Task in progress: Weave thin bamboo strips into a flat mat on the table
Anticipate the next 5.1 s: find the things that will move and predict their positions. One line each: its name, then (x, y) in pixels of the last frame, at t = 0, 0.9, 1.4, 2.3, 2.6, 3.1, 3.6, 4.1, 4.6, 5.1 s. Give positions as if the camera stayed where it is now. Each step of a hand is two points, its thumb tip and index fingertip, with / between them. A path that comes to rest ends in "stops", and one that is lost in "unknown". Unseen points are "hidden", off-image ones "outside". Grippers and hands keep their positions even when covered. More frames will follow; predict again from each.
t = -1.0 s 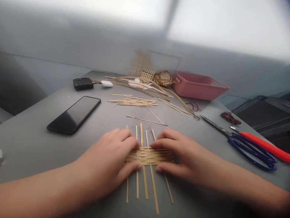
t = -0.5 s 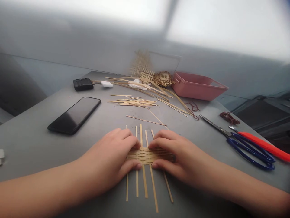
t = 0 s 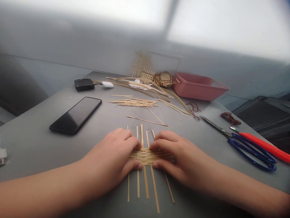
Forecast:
curved brown bamboo strip: hidden hidden hidden hidden hidden (134, 106) (135, 112) (138, 110) (142, 109) (142, 109)
left hand: (137, 161)/(136, 156) (129, 156)/(143, 156) (150, 187)/(160, 188) (153, 191)/(160, 192) (153, 189)/(160, 190) (152, 188)/(159, 189) (154, 189)/(158, 188) (155, 189)/(158, 188) (154, 191)/(156, 190) (152, 195)/(147, 198)
right hand: (155, 161)/(152, 157) (163, 110)/(159, 111) (137, 104)/(138, 103) (143, 100)/(138, 96) (153, 112)/(159, 112) (157, 108)/(156, 110) (149, 109)/(145, 111) (157, 110)/(155, 111) (140, 103)/(139, 105) (134, 101)/(134, 104)

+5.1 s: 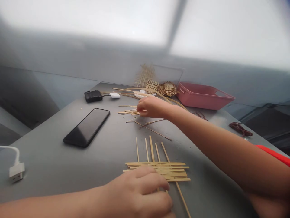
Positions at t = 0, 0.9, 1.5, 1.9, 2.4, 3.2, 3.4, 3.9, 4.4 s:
thin pale bamboo strip: hidden (166, 112) (183, 146) (175, 153) (173, 148) (171, 148) (167, 149) (165, 151) (160, 150)
left hand: outside outside (163, 205)/(171, 194) (162, 203)/(170, 194) (162, 202)/(170, 195) (158, 204)/(169, 195) (160, 205)/(169, 195) (158, 206)/(170, 196) (157, 205)/(169, 195)
right hand: (142, 113)/(142, 116) (171, 116)/(165, 114) (182, 146)/(181, 149) (171, 152)/(173, 154) (168, 149)/(168, 151) (165, 148)/(165, 149) (164, 150)/(162, 153) (165, 150)/(161, 154) (161, 149)/(158, 153)

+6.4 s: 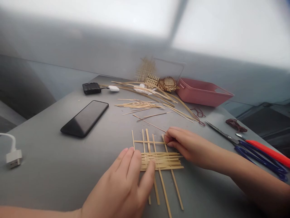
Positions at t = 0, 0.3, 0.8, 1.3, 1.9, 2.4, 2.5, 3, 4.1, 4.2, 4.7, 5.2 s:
thin pale bamboo strip: (153, 142) (153, 142) (153, 144) (152, 145) (154, 145) (154, 145) (154, 145) (154, 145) (153, 146) (153, 146) (152, 153) (153, 152)
left hand: (140, 187)/(152, 162) (139, 170)/(143, 163) (137, 150)/(142, 143) (137, 150)/(141, 144) (130, 182)/(131, 164) (136, 167)/(140, 165) (137, 168)/(140, 167) (140, 167)/(140, 168) (141, 175)/(141, 150) (140, 175)/(141, 153) (139, 174)/(139, 160) (140, 176)/(140, 162)
right hand: (170, 142)/(170, 147) (173, 144)/(172, 148) (175, 145)/(172, 148) (169, 143)/(167, 147) (177, 175)/(174, 161) (175, 174)/(174, 161) (173, 171)/(173, 161) (168, 170)/(171, 163) (166, 169)/(159, 142) (166, 170)/(159, 147) (163, 169)/(160, 159) (167, 162)/(163, 154)

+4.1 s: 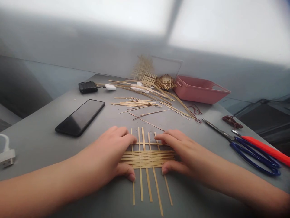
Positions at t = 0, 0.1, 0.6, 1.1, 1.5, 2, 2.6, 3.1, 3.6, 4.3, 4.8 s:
thin pale bamboo strip: (147, 144) (147, 143) (146, 150) (147, 149) (147, 149) (147, 150) (144, 149) (144, 149) (146, 150) hidden hidden
left hand: (135, 172)/(136, 147) (134, 172)/(135, 150) (133, 171)/(133, 157) (133, 173)/(134, 159) (134, 170)/(135, 157) (150, 213)/(164, 182) (150, 212)/(165, 181) (149, 205)/(165, 180) (139, 161)/(145, 150) (139, 162)/(145, 159) (139, 165)/(142, 162)
right hand: (160, 166)/(155, 140) (160, 166)/(154, 145) (157, 166)/(154, 156) (160, 159)/(157, 151) (164, 146)/(167, 153) (163, 146)/(169, 153) (161, 145)/(167, 154) (155, 151)/(150, 150) (153, 153)/(145, 152) (159, 170)/(151, 154) (160, 166)/(150, 153)

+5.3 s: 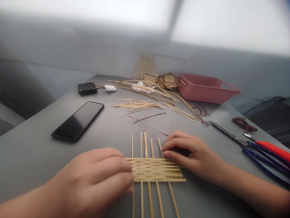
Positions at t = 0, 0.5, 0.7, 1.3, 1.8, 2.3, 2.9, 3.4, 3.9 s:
woven bamboo mat: (148, 170) (146, 169) (147, 169) (147, 170) (145, 175) (145, 172) (146, 173) (146, 168) (146, 167)
left hand: (127, 182)/(136, 187) (128, 186)/(138, 176) (128, 185)/(140, 173) (132, 181)/(142, 177) (135, 201)/(131, 170) (136, 202)/(135, 165) (137, 197)/(140, 172) (139, 197)/(141, 169) (138, 194)/(144, 162)
right hand: (164, 152)/(163, 156) (175, 186)/(159, 182) (175, 190)/(156, 184) (174, 188)/(159, 172) (168, 197)/(157, 159) (168, 191)/(156, 157) (167, 192)/(158, 159) (168, 193)/(158, 157) (165, 193)/(155, 153)

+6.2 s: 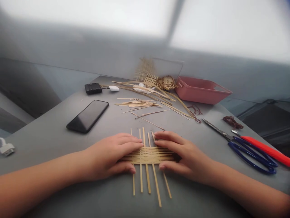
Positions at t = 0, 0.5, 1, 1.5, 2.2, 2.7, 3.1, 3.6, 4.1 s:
thin pale bamboo strip: hidden hidden hidden hidden hidden (147, 85) (165, 119) (168, 135) (164, 134)
left hand: (136, 170)/(142, 148) (134, 167)/(141, 152) (134, 163)/(142, 156) (131, 158)/(139, 153) (132, 159)/(144, 156) (151, 198)/(155, 174) outside/(173, 181) (152, 202)/(165, 176) (146, 197)/(165, 180)
right hand: (160, 167)/(154, 146) (164, 140)/(159, 133) (143, 102)/(141, 103) (141, 104)/(142, 107) (139, 104)/(139, 107) (141, 72)/(147, 74) (164, 119)/(164, 121) (169, 135)/(171, 139) (162, 133)/(164, 138)

